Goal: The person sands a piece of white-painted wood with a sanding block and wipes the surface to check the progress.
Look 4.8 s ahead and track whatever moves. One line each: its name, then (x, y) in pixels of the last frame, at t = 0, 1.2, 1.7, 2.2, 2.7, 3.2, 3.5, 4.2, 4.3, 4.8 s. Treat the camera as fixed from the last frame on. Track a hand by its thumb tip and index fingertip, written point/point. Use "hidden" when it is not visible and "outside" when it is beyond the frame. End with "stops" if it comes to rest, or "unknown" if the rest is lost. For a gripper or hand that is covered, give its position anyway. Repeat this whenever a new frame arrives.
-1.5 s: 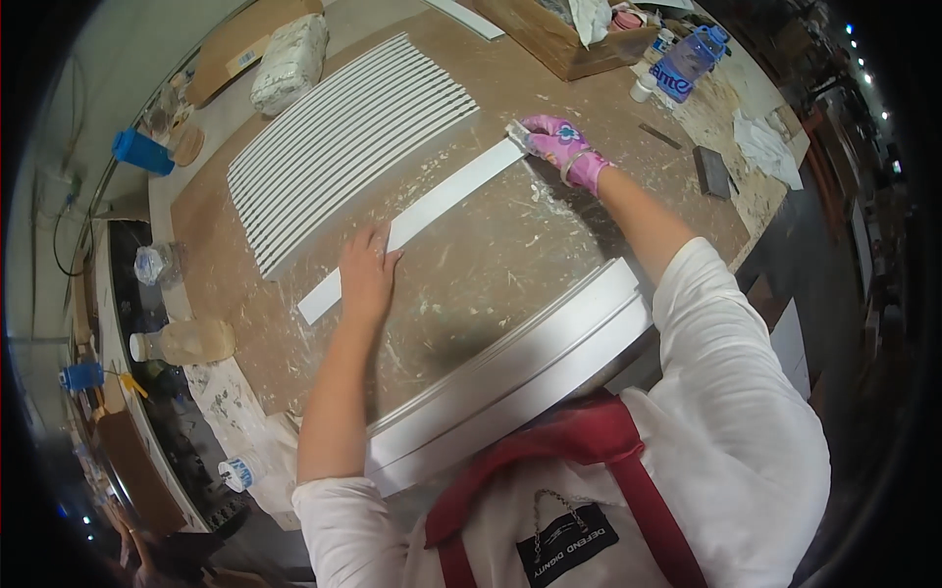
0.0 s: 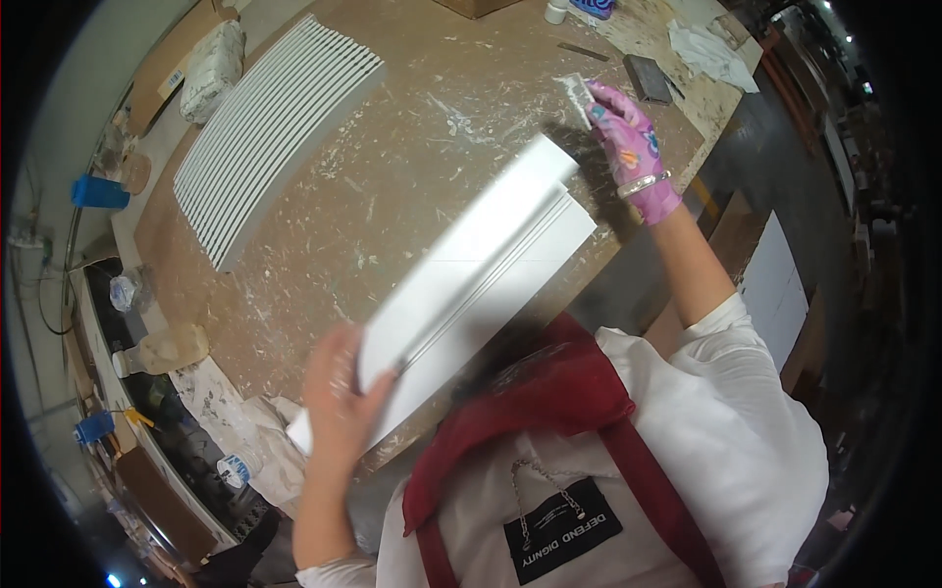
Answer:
sanding block: (578, 98) (408, 66) (400, 105) (254, 289) (451, 61) (393, 105) (257, 305) (563, 51) (587, 86) (562, 115)
white wooden slat: (436, 279) (449, 307) stops
white wooden slat: (291, 150) (324, 188) (354, 209) (367, 219) (340, 197) (338, 197) (357, 182) (313, 222) (325, 237) (471, 335)
left hand: (387, 367)/(357, 327) (320, 216)/(302, 195) (363, 223)/(342, 206) (364, 208)/(356, 191) (335, 225)/(317, 201) (338, 219)/(321, 200) (344, 209)/(334, 195) (308, 262)/(289, 234) (312, 301)/(292, 269) (372, 323)/(351, 278)
right hand: (589, 105)/(584, 87) (416, 68)/(412, 58) (405, 112)/(391, 101) (272, 292)/(265, 284) (452, 60)/(444, 52) (399, 113)/(386, 106) (259, 300)/(256, 295) (572, 62)/(559, 43) (598, 92)/(592, 71) (580, 123)/(573, 102)

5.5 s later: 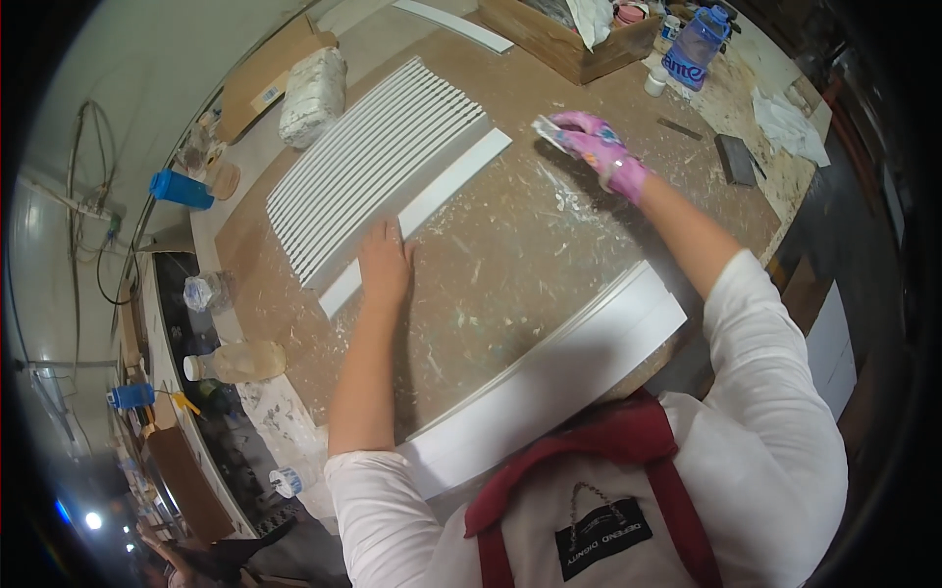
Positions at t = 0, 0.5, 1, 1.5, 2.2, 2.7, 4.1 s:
sanding block: (552, 134) (561, 182) (369, 349) (555, 106) (372, 287) (383, 223) (622, 153)
white wooden slat: (408, 219) (422, 245) (477, 253) (447, 234) (456, 226) (464, 217) (539, 375)
white wooden slat: hidden hidden hidden hidden hidden (373, 209) (411, 209)
left hand: (413, 245)/(396, 220) (431, 264)/(415, 242) (487, 258)/(479, 243) (442, 259)/(427, 236) (446, 251)/(435, 237) (456, 251)/(439, 229) (429, 256)/(405, 220)
right hand: (561, 128)/(553, 119) (565, 172)/(556, 165) (380, 344)/(372, 334) (545, 112)/(539, 105) (391, 281)/(376, 273) (402, 224)/(386, 211) (630, 156)/(619, 140)

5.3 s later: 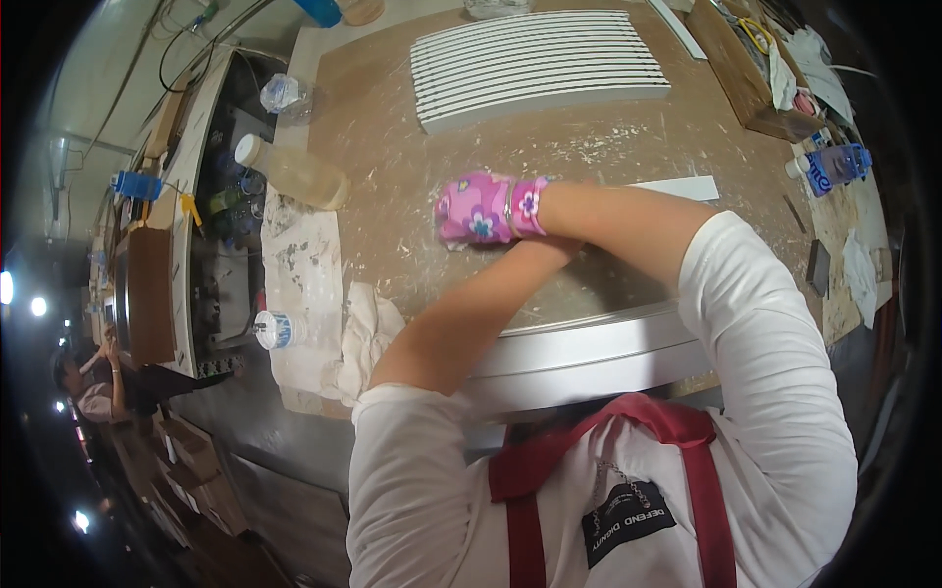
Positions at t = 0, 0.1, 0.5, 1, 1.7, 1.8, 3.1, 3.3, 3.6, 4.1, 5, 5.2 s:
sanding block: (446, 232) (445, 184) (707, 120) (686, 162) (676, 94) (705, 99) (771, 215) (715, 150) (678, 134) (556, 153) (436, 200) (428, 198)
white wooden slat: (586, 200) (583, 204) (574, 167) (568, 172) (562, 168) (557, 168) (595, 378) stops
white wooden slat: hidden hidden hidden hidden (537, 92) (537, 92) (559, 115) (541, 119) (566, 165) (567, 196) stops
left hand: (589, 216)/(589, 192) (594, 204)/(597, 180) (570, 186)/(568, 158) (559, 189)/(563, 161) (554, 190)/(553, 158) (557, 190)/(555, 158) (557, 156)/(548, 118) (533, 142)/(528, 115) (547, 188)/(546, 156) (567, 204)/(567, 180) (593, 197)/(596, 189) (592, 193)/(601, 182)
right hand: (460, 231)/(453, 228) (466, 193)/(464, 184) (707, 122)/(701, 111) (698, 170)/(687, 156) (692, 105)/(678, 78) (727, 122)/(716, 93) (781, 229)/(777, 210) (726, 158)/(720, 140) (680, 132)/(680, 133) (582, 168)/(563, 143) (449, 195)/(441, 192) (453, 196)/(442, 192)

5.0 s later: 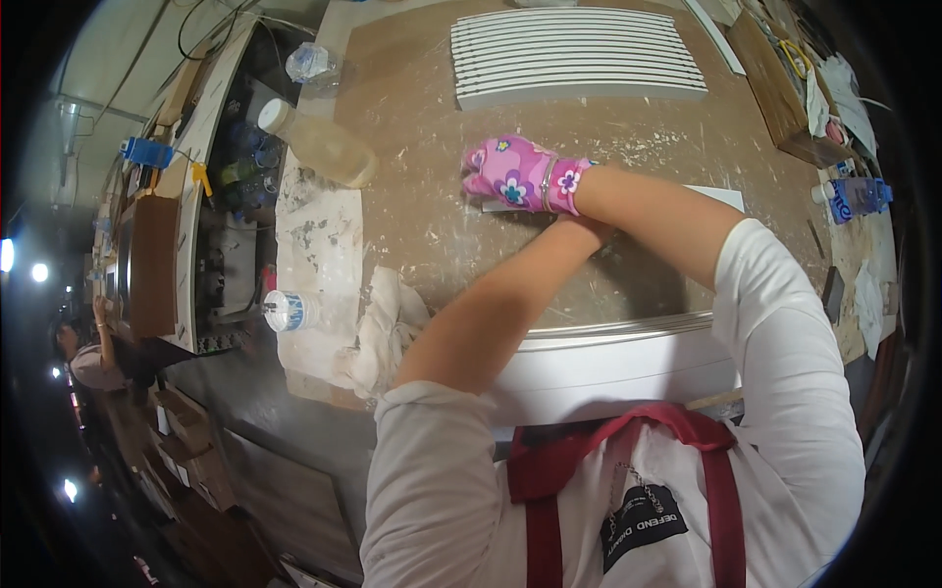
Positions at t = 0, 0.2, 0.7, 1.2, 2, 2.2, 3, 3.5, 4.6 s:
sanding block: (471, 185) (463, 183) (654, 114) (730, 163) (487, 137) (464, 154) (828, 271) (822, 259) (810, 267)
white wooden slat: (614, 197) (609, 197) (617, 181) (620, 165) (618, 168) (602, 167) (638, 278) (621, 373) hidden
left hand: (632, 199)/(635, 192) (632, 195)/(640, 186) (606, 183)/(600, 177) (603, 184)/(605, 155) (621, 170)/(624, 153) (601, 168)/(604, 143) (598, 309)/(600, 256) (633, 406)/(647, 356) (574, 133)/(572, 94)
right hand: (486, 182)/(477, 178) (489, 184)/(478, 178) (669, 121)/(654, 99) (733, 165)/(732, 160) (484, 148)/(482, 143) (491, 148)/(478, 141) (838, 289)/(840, 265) (825, 283)/(833, 259) (820, 292)/(818, 261)

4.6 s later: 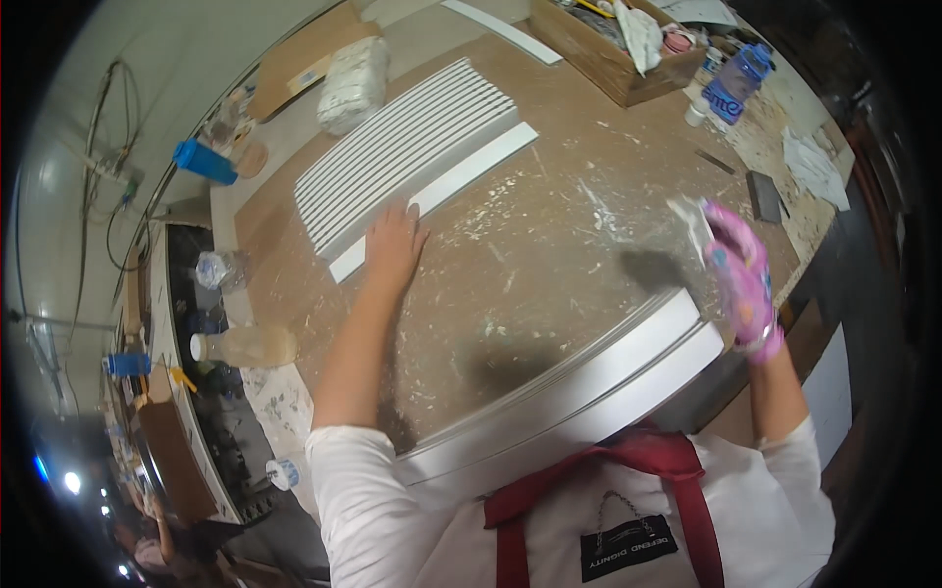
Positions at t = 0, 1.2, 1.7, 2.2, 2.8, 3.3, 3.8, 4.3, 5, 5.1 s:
sanding block: (692, 225) (376, 312) (414, 231) (595, 140) (397, 281) (418, 211) (718, 224) (628, 299) (650, 308) (653, 310)
white wooden slat: (424, 200) (484, 263) (482, 264) (472, 226) (480, 253) (489, 251) (491, 332) (518, 415) stops
white wooden slat: hidden hidden hidden hidden hidden hidden hidden (405, 176) (424, 176) (428, 182)
left hand: (428, 229)/(410, 196) (499, 262)/(506, 239) (496, 266)/(493, 246) (469, 250)/(459, 223) (482, 252)/(480, 225) (494, 259)/(489, 238) (460, 373)/(446, 328) (387, 253)/(367, 219) (359, 149)/(338, 148) (361, 145)/(342, 149)
right hand: (713, 247)/(703, 208) (389, 308)/(377, 306) (435, 233)/(411, 221) (604, 139)/(598, 127) (414, 277)/(402, 273) (439, 217)/(409, 194) (740, 264)/(729, 202) (645, 323)/(644, 276) (662, 340)/(664, 287) (669, 341)/(671, 287)

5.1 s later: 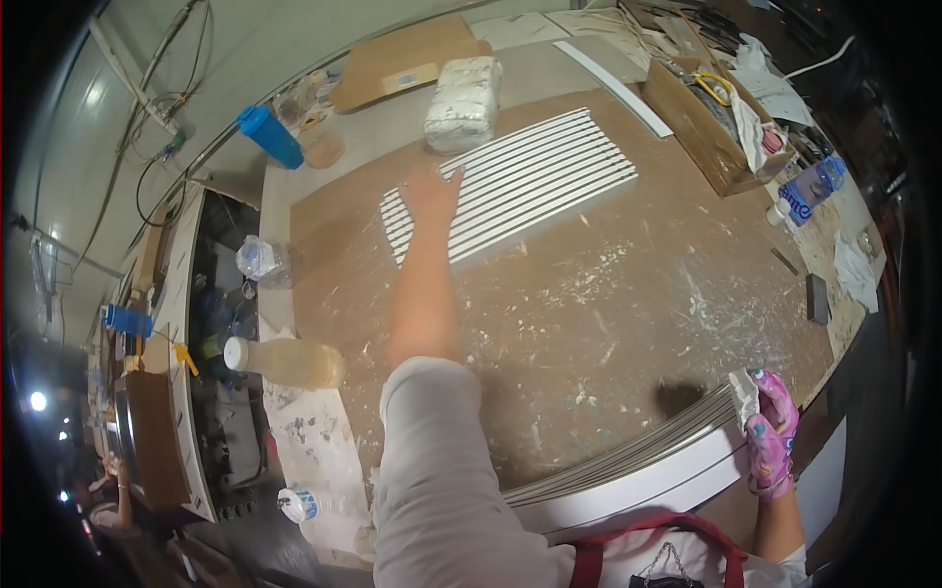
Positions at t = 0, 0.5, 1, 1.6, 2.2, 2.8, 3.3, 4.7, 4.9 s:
sanding block: (743, 397) (741, 392) (739, 390) (808, 350) (719, 301) (700, 271) (685, 240) (455, 443) (422, 399)
white wooden slat: (518, 228) (535, 255) (561, 316) (571, 332) (602, 358) (600, 350) (595, 341) (579, 375) (572, 373)
row of white wooden slats: (505, 184) (522, 208) (543, 265) (559, 275) (548, 265) stops
left hand: (460, 171)/(433, 169) (470, 201)/(445, 195) (494, 242)/(466, 232) (560, 344)/(550, 287) (568, 372)/(568, 353) (565, 389)/(576, 355) (564, 367)/(574, 333) (621, 352)/(621, 338) (622, 353)/(623, 339)
right hand: (756, 424)/(758, 377) (751, 418)/(754, 373) (754, 413)/(752, 367) (812, 373)/(811, 322) (732, 307)/(720, 289) (715, 280)/(705, 263) (702, 251)/(689, 237) (475, 438)/(463, 441) (441, 406)/(439, 397)

